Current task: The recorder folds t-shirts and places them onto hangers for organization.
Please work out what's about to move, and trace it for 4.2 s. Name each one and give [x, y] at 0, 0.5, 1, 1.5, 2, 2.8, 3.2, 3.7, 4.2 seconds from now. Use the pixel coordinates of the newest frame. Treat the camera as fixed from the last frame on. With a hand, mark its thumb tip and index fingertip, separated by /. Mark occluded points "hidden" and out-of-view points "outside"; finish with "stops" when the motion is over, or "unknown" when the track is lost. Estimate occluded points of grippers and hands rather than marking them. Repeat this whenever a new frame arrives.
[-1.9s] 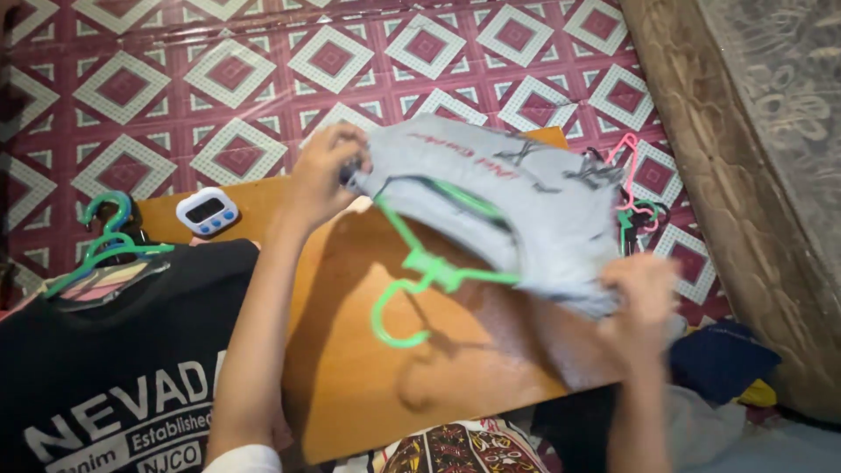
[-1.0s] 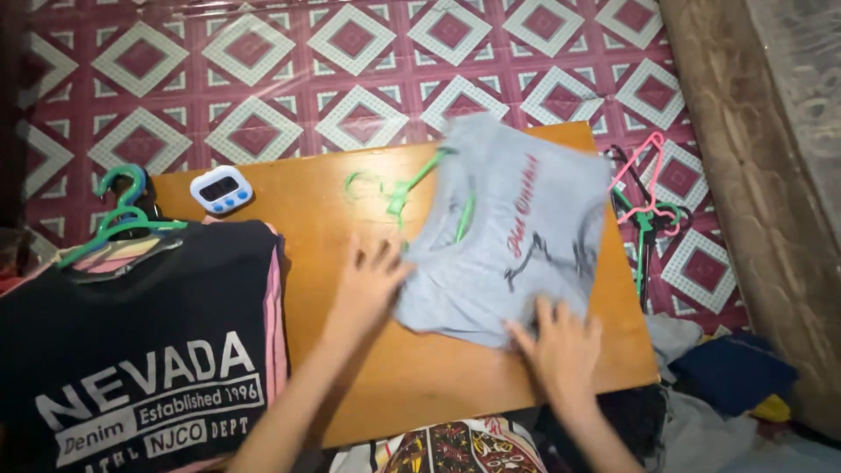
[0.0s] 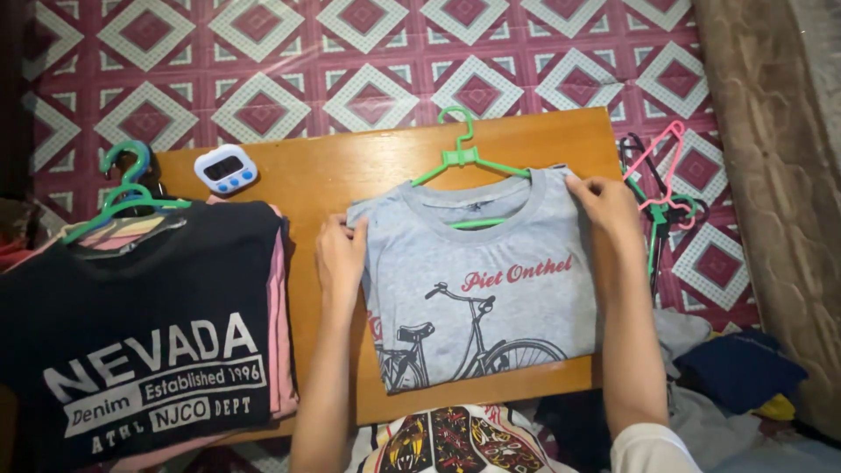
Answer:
gray bicycle-print t-shirt: [476, 279] [468, 267] [472, 261] [473, 253] [477, 257] [475, 251] [473, 259] [475, 256] [469, 257]
light green plastic hanger: [461, 156] [449, 135] [451, 138] [460, 130] [451, 137] stops
left hand: [358, 219]/[344, 220] [343, 203]/[343, 198] [358, 252]/[362, 255] [344, 258]/[351, 260] [378, 297]/[376, 303] [397, 332]/[395, 337] [396, 344]/[395, 343] [369, 349]/[374, 351] [394, 361]/[381, 371]
right hand: [571, 183]/[583, 195] [562, 171]/[557, 169] [587, 209]/[576, 214] [586, 225]/[595, 243] [340, 210]/[336, 198] [412, 304]/[416, 294] [418, 347]/[431, 344] [411, 369]/[433, 347] [335, 231]/[335, 215]

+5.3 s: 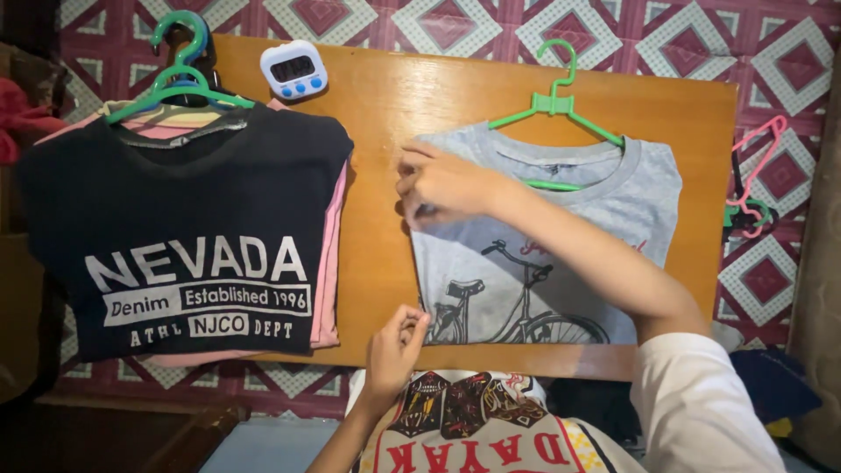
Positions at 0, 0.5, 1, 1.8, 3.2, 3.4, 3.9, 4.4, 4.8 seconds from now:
gray bicycle-print t-shirt: [541, 243] [539, 246] [542, 255] [563, 264] [549, 252] [549, 250] [549, 250] [549, 250] [553, 215]
light green plastic hanger: [552, 105] [552, 105] [552, 105] [552, 105] [552, 105] [552, 105] [552, 105] [552, 105] [582, 83]
left hand: [427, 320]/[424, 324] [433, 336]/[419, 344] [435, 337]/[411, 328] [571, 162]/[600, 139] [534, 229]/[537, 186] [554, 218]/[558, 178] [492, 266]/[484, 221] [479, 280]/[472, 235] [480, 254]/[466, 210]
right hand: [422, 233]/[420, 225] [392, 208]/[398, 195] [384, 172]/[405, 153] [596, 284]/[619, 259] [633, 216]/[644, 192] [629, 212]/[657, 188] [532, 269]/[557, 234] [572, 275]/[600, 248] [524, 194]/[545, 167]

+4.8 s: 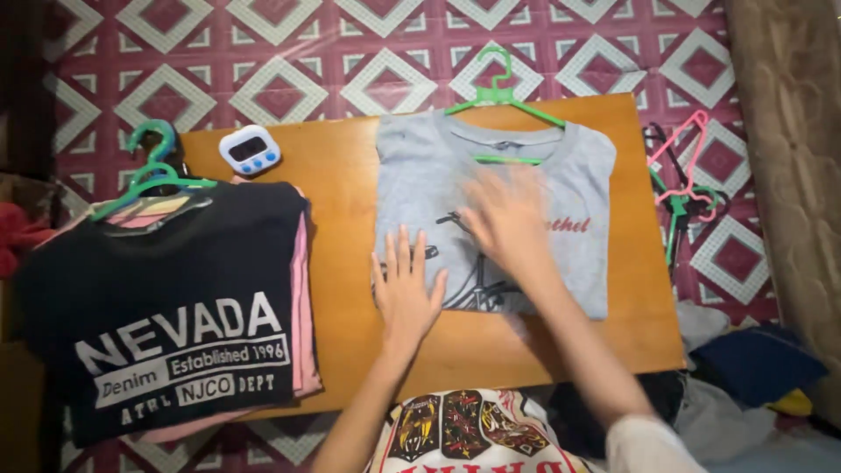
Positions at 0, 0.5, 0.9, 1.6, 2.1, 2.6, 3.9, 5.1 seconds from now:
gray bicycle-print t-shirt: [493, 217] [500, 218] [505, 215] [498, 218] [499, 214] [499, 214] [487, 232] [503, 246]
light green plastic hanger: [494, 97] [519, 91] [517, 97] [515, 93] [521, 86] [521, 86] [540, 111] [561, 120]
left hand: [444, 267]/[422, 228] [451, 280]/[424, 241] [453, 280]/[421, 240] [531, 274]/[520, 225] [490, 276]/[468, 227] [487, 272]/[478, 228] [537, 361]/[561, 342] [448, 262]/[412, 223]
right hand: [471, 204]/[485, 177] [363, 132]/[388, 123] [383, 216]/[378, 195] [512, 170]/[513, 159] [490, 261]/[487, 222] [558, 263]/[566, 233] [548, 266]/[541, 231] [431, 122]/[421, 102]

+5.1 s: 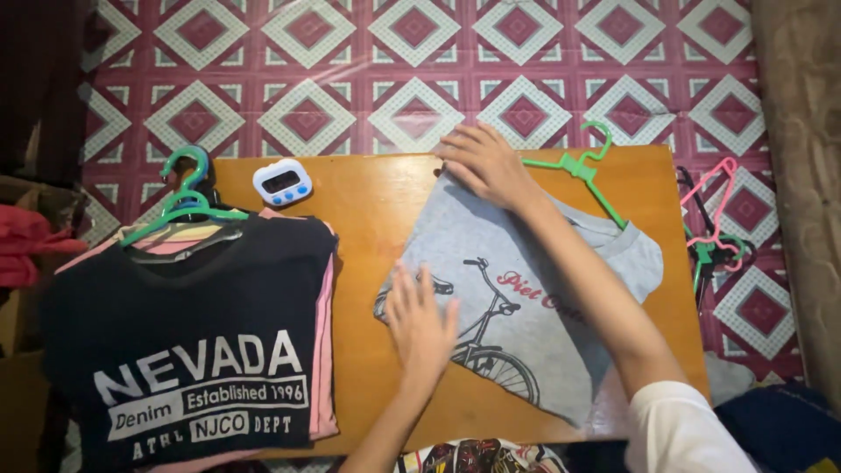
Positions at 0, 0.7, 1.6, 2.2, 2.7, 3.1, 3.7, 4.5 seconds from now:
gray bicycle-print t-shirt: [519, 289] [520, 275] [516, 278] [516, 266] [516, 276] [517, 279] [524, 286] [523, 279]
light green plastic hanger: [577, 167] [586, 162] [583, 175] [583, 175] [583, 175] [583, 175] [579, 186] [581, 162]
left hand: [463, 303]/[428, 262] [388, 292]/[384, 297] [458, 302]/[430, 260] [386, 308]/[361, 280] [382, 294]/[377, 291] [437, 315]/[421, 277] [466, 225]/[457, 184] [540, 358]/[528, 306]
right hand: [450, 165]/[440, 146] [432, 132]/[456, 130] [445, 218]/[429, 188] [437, 362]/[428, 314] [439, 364]/[430, 319] [439, 367]/[433, 323] [437, 391]/[431, 336] [604, 317]/[597, 285]

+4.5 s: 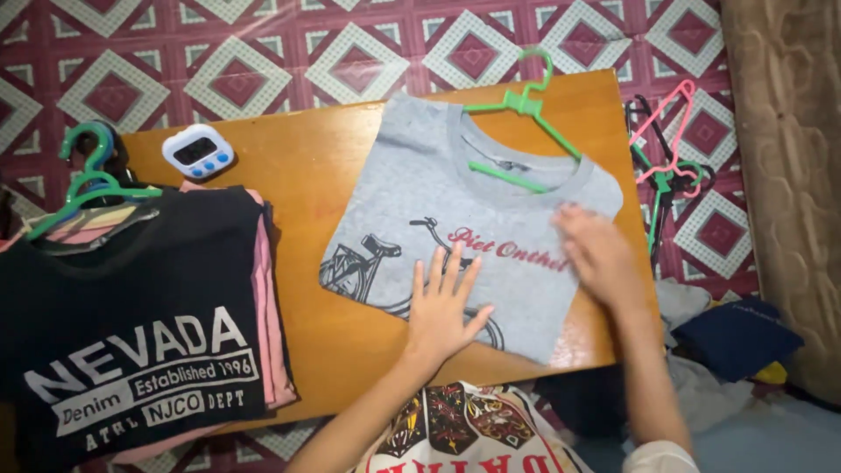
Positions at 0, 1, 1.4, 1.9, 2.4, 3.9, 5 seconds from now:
gray bicycle-print t-shirt: [470, 230] [456, 256] [455, 265] [457, 262] [452, 253] [446, 255] [459, 245]
light green plastic hanger: [523, 104] [454, 124] [449, 131] [454, 130] [442, 122] [446, 119] [446, 113]
left hand: [491, 307]/[477, 257] [442, 301]/[447, 276] [444, 170]/[455, 150] [469, 157]/[480, 131] [471, 142]/[476, 136] [328, 165]/[340, 160] [408, 267]/[373, 232]
right hand: [552, 261]/[544, 230] [568, 220]/[568, 199] [571, 171]/[573, 172] [573, 155]/[575, 156] [548, 176]/[554, 164] [439, 89]/[451, 111] [433, 245]/[432, 211]

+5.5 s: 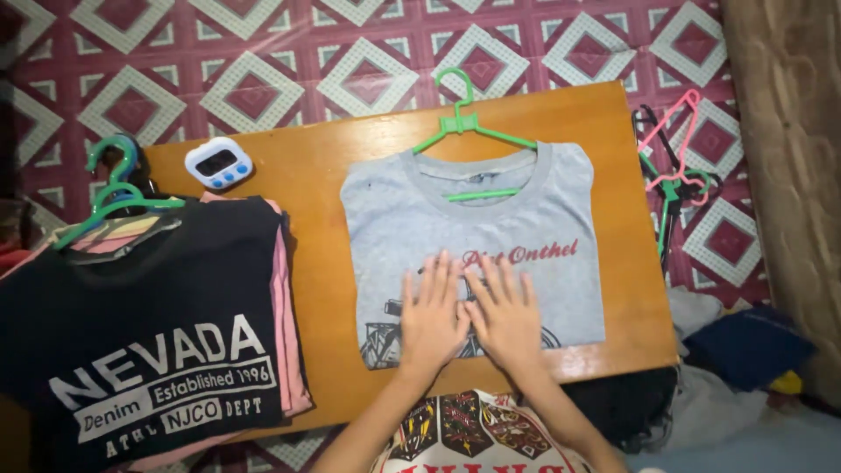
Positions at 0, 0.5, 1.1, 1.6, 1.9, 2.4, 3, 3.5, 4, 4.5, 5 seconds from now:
gray bicycle-print t-shirt: [476, 252] [476, 252] [476, 252] [476, 252] [476, 252] [476, 252] [476, 252] [455, 223] stops
light green plastic hanger: [459, 125] [459, 125] [459, 125] [459, 125] [459, 125] [459, 125] [459, 125] [505, 105] [494, 108] [486, 102] [489, 89]
left hand: [449, 299]/[437, 258] [450, 299]/[431, 255] [396, 268]/[379, 233] [453, 250]/[428, 210] [429, 271]/[394, 233] [446, 302]/[414, 262] [471, 315]/[452, 276] [456, 264]/[447, 247] [518, 319]/[482, 250] [543, 330]/[515, 268] [533, 338]/[546, 296]
right hand: [489, 294]/[498, 260] [515, 278]/[525, 245] [553, 247]/[566, 221] [484, 242]/[490, 211] [541, 264]/[553, 231] [534, 293]/[548, 259] [507, 250]/[513, 214] [467, 279]/[462, 234] [529, 234]/[524, 193] [567, 170]/[574, 159] [554, 125]/[573, 155]

